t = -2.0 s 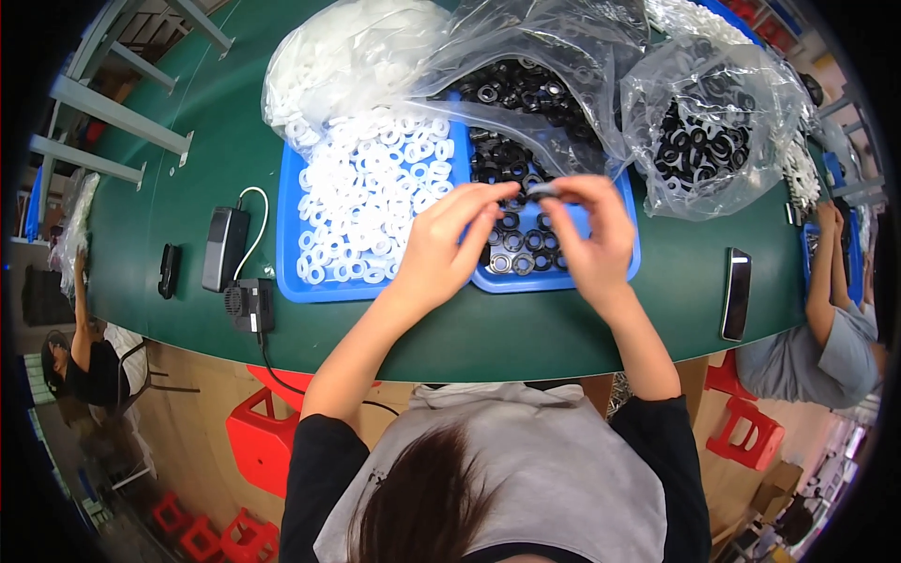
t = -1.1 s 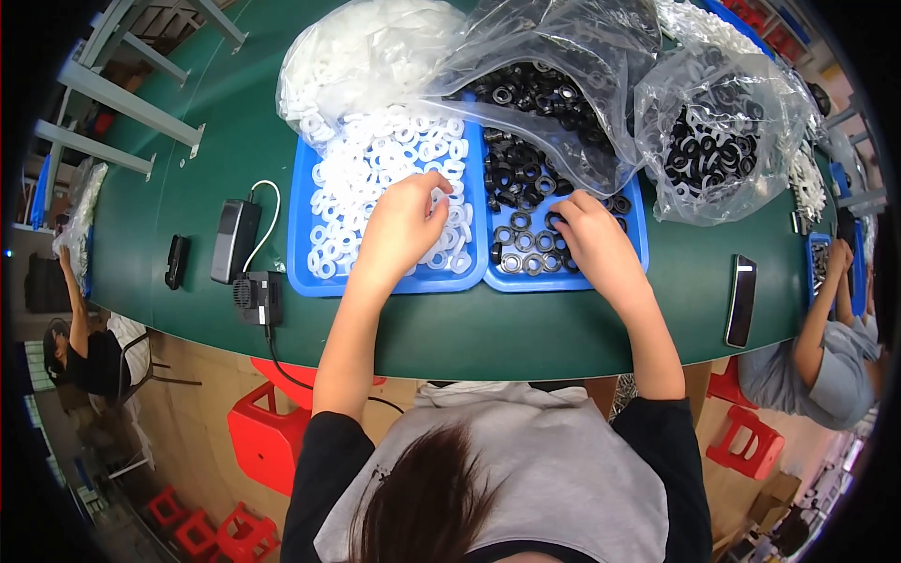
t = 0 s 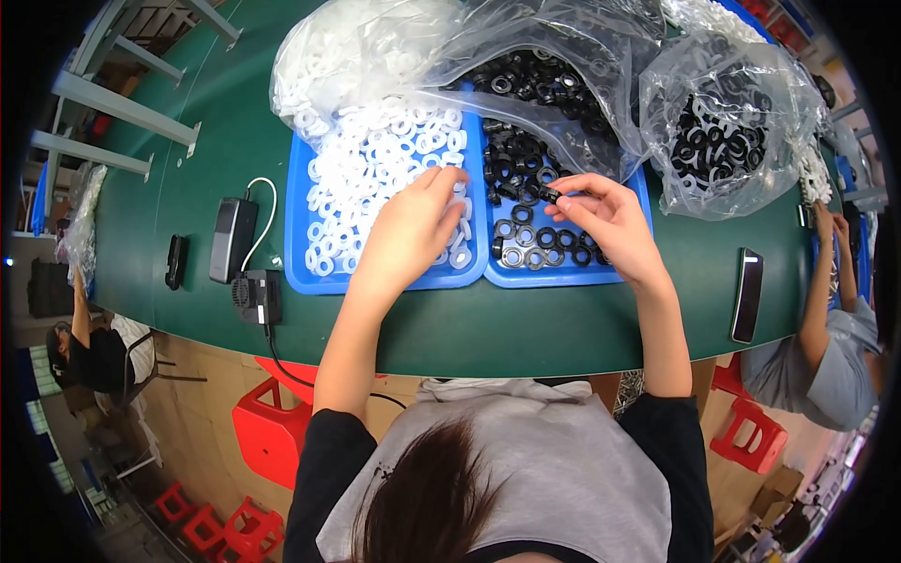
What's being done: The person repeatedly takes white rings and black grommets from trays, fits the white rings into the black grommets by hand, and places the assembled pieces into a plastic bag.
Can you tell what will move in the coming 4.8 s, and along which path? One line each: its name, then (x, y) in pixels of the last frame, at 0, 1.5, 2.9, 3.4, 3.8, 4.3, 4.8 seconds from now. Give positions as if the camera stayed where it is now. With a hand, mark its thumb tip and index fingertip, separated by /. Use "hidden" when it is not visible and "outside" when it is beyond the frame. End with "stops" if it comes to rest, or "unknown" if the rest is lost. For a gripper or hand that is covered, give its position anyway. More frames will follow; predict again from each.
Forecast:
black grommet: (550, 196) (529, 220) hidden hidden hidden hidden hidden
white plastic ring: (459, 189) (524, 213) hidden hidden hidden hidden hidden
black grommet: hidden hidden hidden hidden (572, 226) (562, 203) (547, 212)
white plastic ring: hidden hidden hidden hidden hidden (451, 183) (484, 181)
left hand: (458, 210)/(462, 188) (531, 230)/(533, 198) (470, 179)/(472, 157) (446, 195)/(453, 176) (442, 196)/(446, 176) (447, 197)/(445, 169) (475, 180)/(483, 164)
right hand: (561, 204)/(553, 190) (524, 236)/(542, 216) (671, 156)/(690, 118) (579, 246)/(579, 222) (574, 235)/(576, 221) (562, 212)/(570, 195) (547, 217)/(551, 202)

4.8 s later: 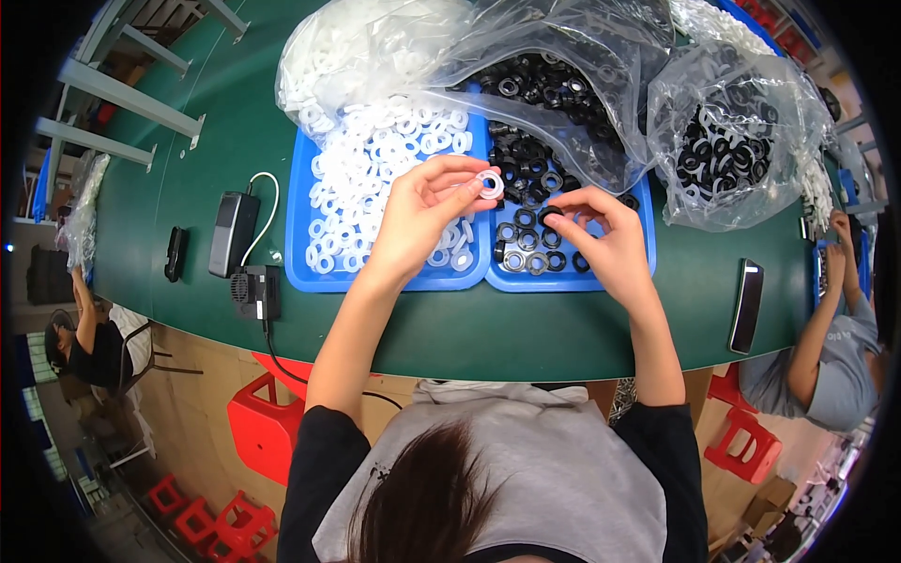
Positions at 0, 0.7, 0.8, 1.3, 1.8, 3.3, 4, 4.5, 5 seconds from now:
black grommet: (550, 217) (539, 217) (541, 218) (538, 222) (608, 170) hidden hidden hidden hidden
white plastic ring: (489, 184) (533, 210) (535, 211) (537, 216) (609, 164) hidden hidden hidden hidden
white plastic ring: hidden hidden hidden hidden hidden (498, 186) (517, 202) (531, 212) (535, 214)
left hand: (480, 183)/(488, 167) (532, 233)/(533, 193) (531, 233)/(533, 195) (525, 233)/(533, 204) (513, 211)/(517, 186) (494, 198)/(501, 165) (509, 202)/(519, 181) (531, 231)/(535, 197) (535, 238)/(534, 190)
right hand: (550, 222)/(555, 207) (537, 225)/(551, 214) (537, 226)/(553, 217) (532, 226)/(545, 212) (606, 178)/(624, 176) (543, 232)/(543, 214) (531, 225)/(546, 208) stops

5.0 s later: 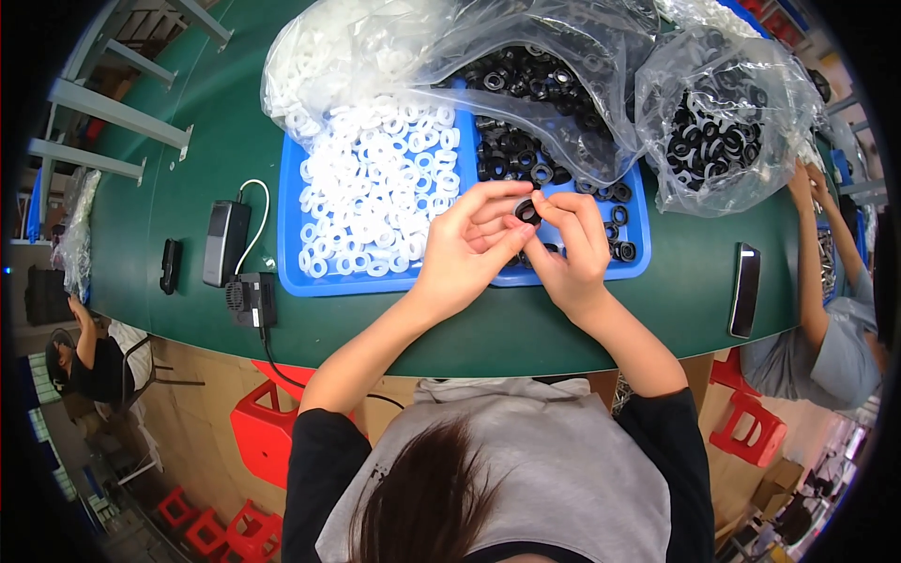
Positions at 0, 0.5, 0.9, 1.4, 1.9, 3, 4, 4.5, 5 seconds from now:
white plastic ring: hidden hidden hidden (444, 188) (461, 176) (506, 200) hidden hidden hidden
left hand: (526, 230)/(523, 183) (450, 191)/(449, 172) (448, 200)/(447, 181) (449, 202)/(440, 187) (464, 187)/(463, 155) (509, 210)/(517, 187) (433, 193)/(432, 190) (438, 199)/(442, 179) (444, 201)/(438, 189)
right hand: (519, 222)/(537, 200) (691, 148)/(703, 117) (532, 226)/(531, 206) (522, 228)/(526, 212) (528, 206)/(510, 181) (516, 223)/(520, 192) (529, 242)/(529, 222) (521, 240)/(525, 222) (523, 229)/(518, 216)

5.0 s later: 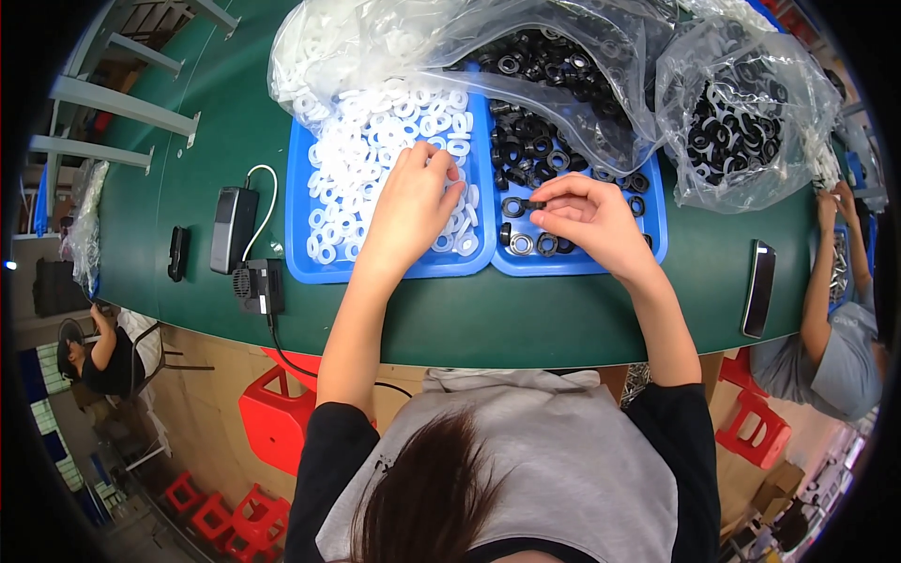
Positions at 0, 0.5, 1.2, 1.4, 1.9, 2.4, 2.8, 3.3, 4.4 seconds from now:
black grommet: (535, 204) (539, 184) (540, 199) (541, 202) (541, 205) (538, 205) hidden hidden hidden
white plastic ring: (455, 180) (473, 176) (533, 191) (535, 194) (538, 197) (537, 201) hidden hidden hidden
white plastic ring: hidden hidden hidden hidden hidden hidden hidden (468, 199) (501, 182)
left hand: (457, 187)/(451, 175) (473, 187)/(475, 159) (532, 204)/(533, 180) (535, 209)/(534, 183) (534, 213)/(534, 183) (538, 213)/(537, 173) (488, 182)/(484, 159) (469, 202)/(464, 190) (493, 179)/(502, 162)
right hand: (538, 218)/(534, 204) (547, 201)/(539, 170) (531, 214)/(557, 197) (532, 215)/(561, 201) (531, 218)/(560, 206) (534, 216)/(556, 196) (708, 135)/(737, 104) (547, 207)/(549, 191) (577, 177)/(562, 175)

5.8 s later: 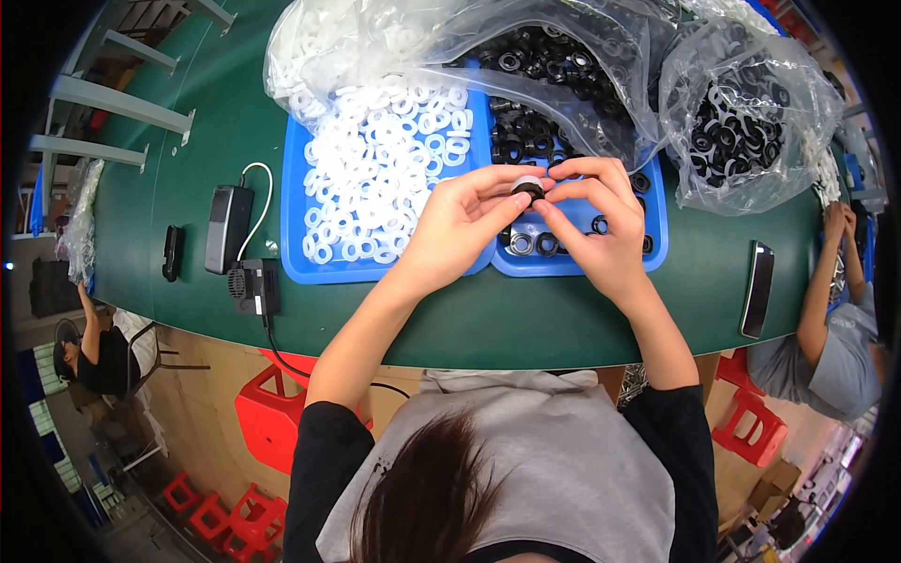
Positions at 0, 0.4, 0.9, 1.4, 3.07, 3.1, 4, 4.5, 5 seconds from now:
white plastic ring: hidden hidden hidden hidden (437, 169) (437, 170) (528, 178) (540, 183) (537, 188)
left hand: (527, 198)/(542, 172) (533, 209)/(539, 171) (526, 211)/(539, 179) (525, 195)/(526, 150) (440, 180)/(436, 169) (441, 176)/(435, 166) (515, 189)/(521, 166) (538, 211)/(537, 175) (531, 209)/(534, 181)

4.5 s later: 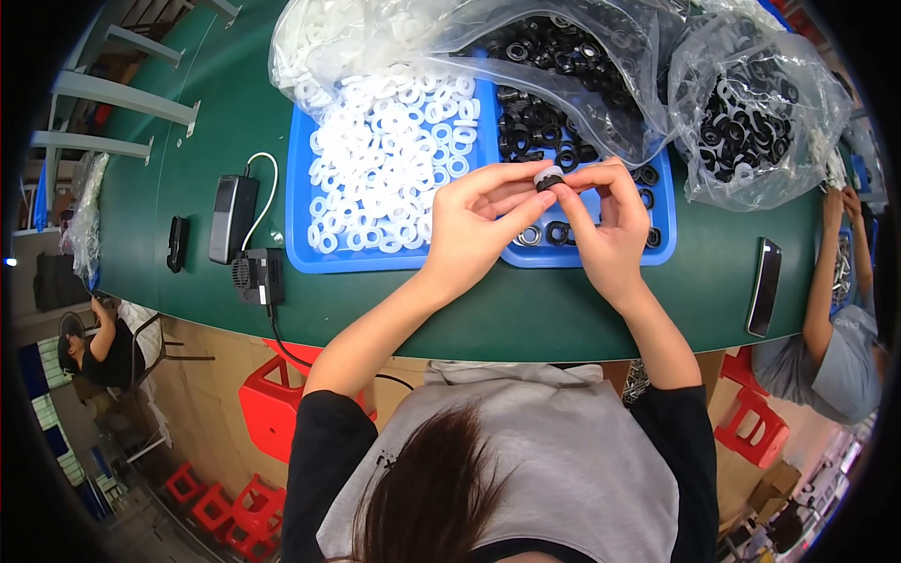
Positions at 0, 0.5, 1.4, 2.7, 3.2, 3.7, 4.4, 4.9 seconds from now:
black grommet: (529, 235) (529, 235) (529, 235) (529, 235) (520, 226) (521, 228) (533, 209) (541, 203)
white plastic ring: hidden hidden hidden (463, 136) (463, 136) (463, 136) (460, 127) (507, 153)
left hand: (546, 201)/(545, 165) (538, 199)/(542, 171) (544, 204)/(544, 175) (457, 162)/(453, 144) (462, 158)/(457, 130) (466, 155)/(457, 132) (462, 133)/(455, 118) (498, 153)/(506, 134)
right hand: (554, 191)/(566, 182) (551, 194)/(567, 188) (548, 204)/(567, 198) (660, 167)/(667, 155) (525, 235)/(524, 215) (530, 236)/(528, 216) (549, 216)/(534, 180) (560, 205)/(549, 180)

